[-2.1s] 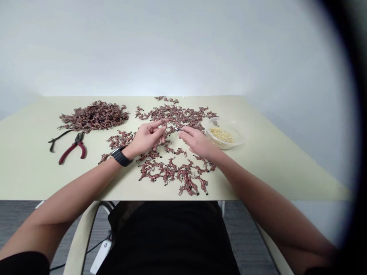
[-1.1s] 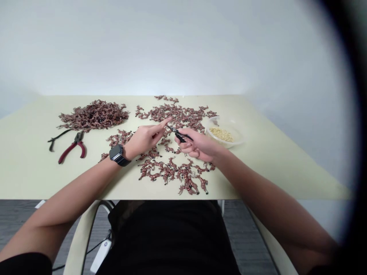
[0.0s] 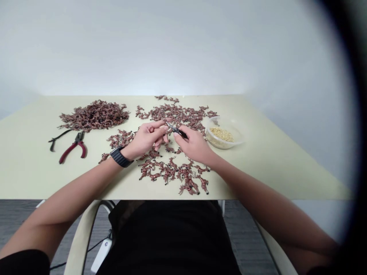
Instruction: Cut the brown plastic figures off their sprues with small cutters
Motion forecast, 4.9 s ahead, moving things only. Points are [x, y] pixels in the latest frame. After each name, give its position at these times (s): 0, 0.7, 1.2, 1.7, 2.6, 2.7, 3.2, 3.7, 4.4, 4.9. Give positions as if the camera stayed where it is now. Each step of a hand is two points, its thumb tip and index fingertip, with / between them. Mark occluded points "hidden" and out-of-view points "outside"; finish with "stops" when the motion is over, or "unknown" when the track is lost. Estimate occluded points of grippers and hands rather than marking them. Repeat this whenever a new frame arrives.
left hand: [169, 128]/[173, 120] [166, 125]/[169, 118] [168, 127]/[174, 121] [169, 130]/[173, 122] [165, 134]/[162, 131] [165, 134]/[162, 132] [167, 127]/[167, 127] [164, 127]/[164, 126] [165, 124]/[165, 130] [163, 128]/[164, 133]
right hand: [174, 134]/[177, 139] [178, 129]/[182, 135] [177, 134]/[180, 135] [175, 131]/[180, 140] [176, 135]/[179, 137] [175, 136]/[177, 138] [179, 131]/[183, 133] [177, 132]/[183, 139] [179, 136]/[179, 130] [180, 140]/[178, 133]

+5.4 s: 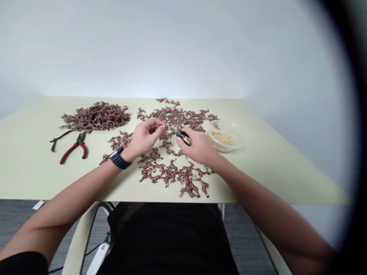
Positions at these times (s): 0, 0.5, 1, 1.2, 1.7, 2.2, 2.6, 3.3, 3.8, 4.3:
left hand: [167, 127]/[167, 128] [167, 130]/[167, 128] [165, 126]/[166, 125] [165, 131]/[164, 131] [166, 136]/[162, 135] [167, 134]/[161, 137] [165, 124]/[169, 126] [168, 133]/[169, 119] [167, 128]/[170, 126] [167, 127]/[172, 127]
right hand: [177, 139]/[181, 139] [174, 134]/[179, 144] [178, 133]/[181, 140] [177, 136]/[180, 138] [178, 139]/[180, 132] [178, 138]/[178, 129] [178, 138]/[179, 131] [177, 132]/[177, 145] [178, 138]/[181, 136] [178, 138]/[180, 135]

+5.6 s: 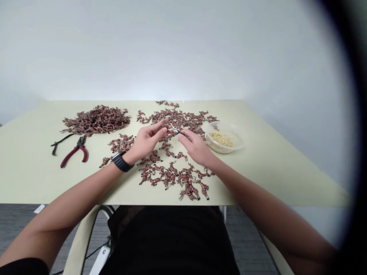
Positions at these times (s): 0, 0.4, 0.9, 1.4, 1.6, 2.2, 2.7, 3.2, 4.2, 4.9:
black-handled small pliers: [178, 131] [178, 135] [180, 136] [176, 139] [178, 130] [179, 136] [179, 137] [178, 136] [181, 131] [182, 143]
brown plastic deer figure: [166, 127] [167, 132] [168, 133] [167, 131] [166, 126] [168, 133] [168, 135] [167, 133] hidden hidden
left hand: [167, 131]/[171, 122] [167, 130]/[175, 124] [168, 132]/[175, 127] [165, 137]/[173, 125] [165, 130]/[171, 122] [167, 131]/[175, 128] [168, 132]/[176, 130] [170, 135]/[175, 130] [112, 109]/[106, 100] [146, 134]/[141, 134]
right hand: [178, 136]/[180, 141] [177, 139]/[178, 138] [178, 140]/[179, 140] [179, 135]/[181, 148] [181, 134]/[183, 142] [179, 141]/[179, 139] [179, 142]/[180, 140] [176, 139]/[180, 146] [180, 133]/[183, 142] [178, 145]/[182, 142]

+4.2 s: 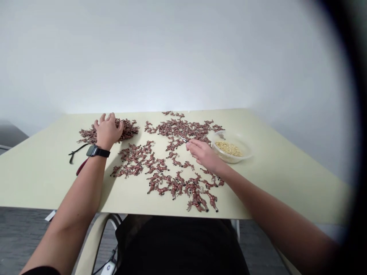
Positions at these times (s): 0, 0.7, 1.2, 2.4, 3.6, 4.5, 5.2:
black-handled small pliers: [187, 141] [187, 152] [188, 153] [188, 161] stops
brown plastic deer figure: hidden hidden [148, 140] [150, 133] [172, 148] [180, 152] [179, 153]
tiny gold screw pin: hidden hidden hidden hidden [192, 150] [184, 152] [184, 153]
left hand: [123, 120]/[118, 112] [153, 143]/[148, 143] [153, 142]/[148, 140] [153, 134]/[152, 137] [178, 153]/[169, 152] [173, 154]/[182, 154] [174, 158]/[180, 157]
right hand: [186, 142]/[189, 150] [184, 153]/[189, 150] [185, 155]/[188, 149] [220, 142]/[219, 145] [191, 144]/[195, 147] [181, 154]/[182, 156] [183, 158]/[182, 159]

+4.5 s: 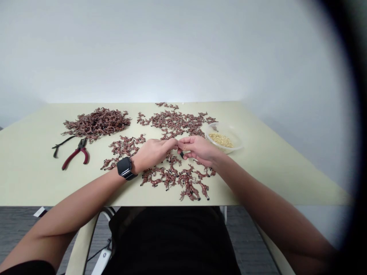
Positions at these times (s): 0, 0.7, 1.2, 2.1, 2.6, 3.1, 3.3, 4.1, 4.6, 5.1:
brown plastic deer figure: [174, 145] [173, 145] [168, 143] [174, 145] [171, 143] [172, 143] [171, 143] [172, 141] [168, 137] [161, 134]
left hand: [167, 147]/[176, 146] [168, 151]/[174, 150] [165, 145]/[171, 140] [179, 148]/[175, 153] [178, 145]/[173, 148] [177, 146]/[173, 150] [176, 146]/[170, 149] [178, 144]/[176, 145] [171, 140]/[172, 136] [165, 135]/[166, 130]
right hand: [175, 146]/[176, 148] [177, 150]/[176, 152] [174, 147]/[176, 150] [180, 138]/[181, 142] [177, 141]/[177, 143] [178, 143]/[176, 144] [178, 143]/[175, 145] [177, 140]/[176, 138] [177, 143]/[174, 139] [165, 158]/[161, 162]

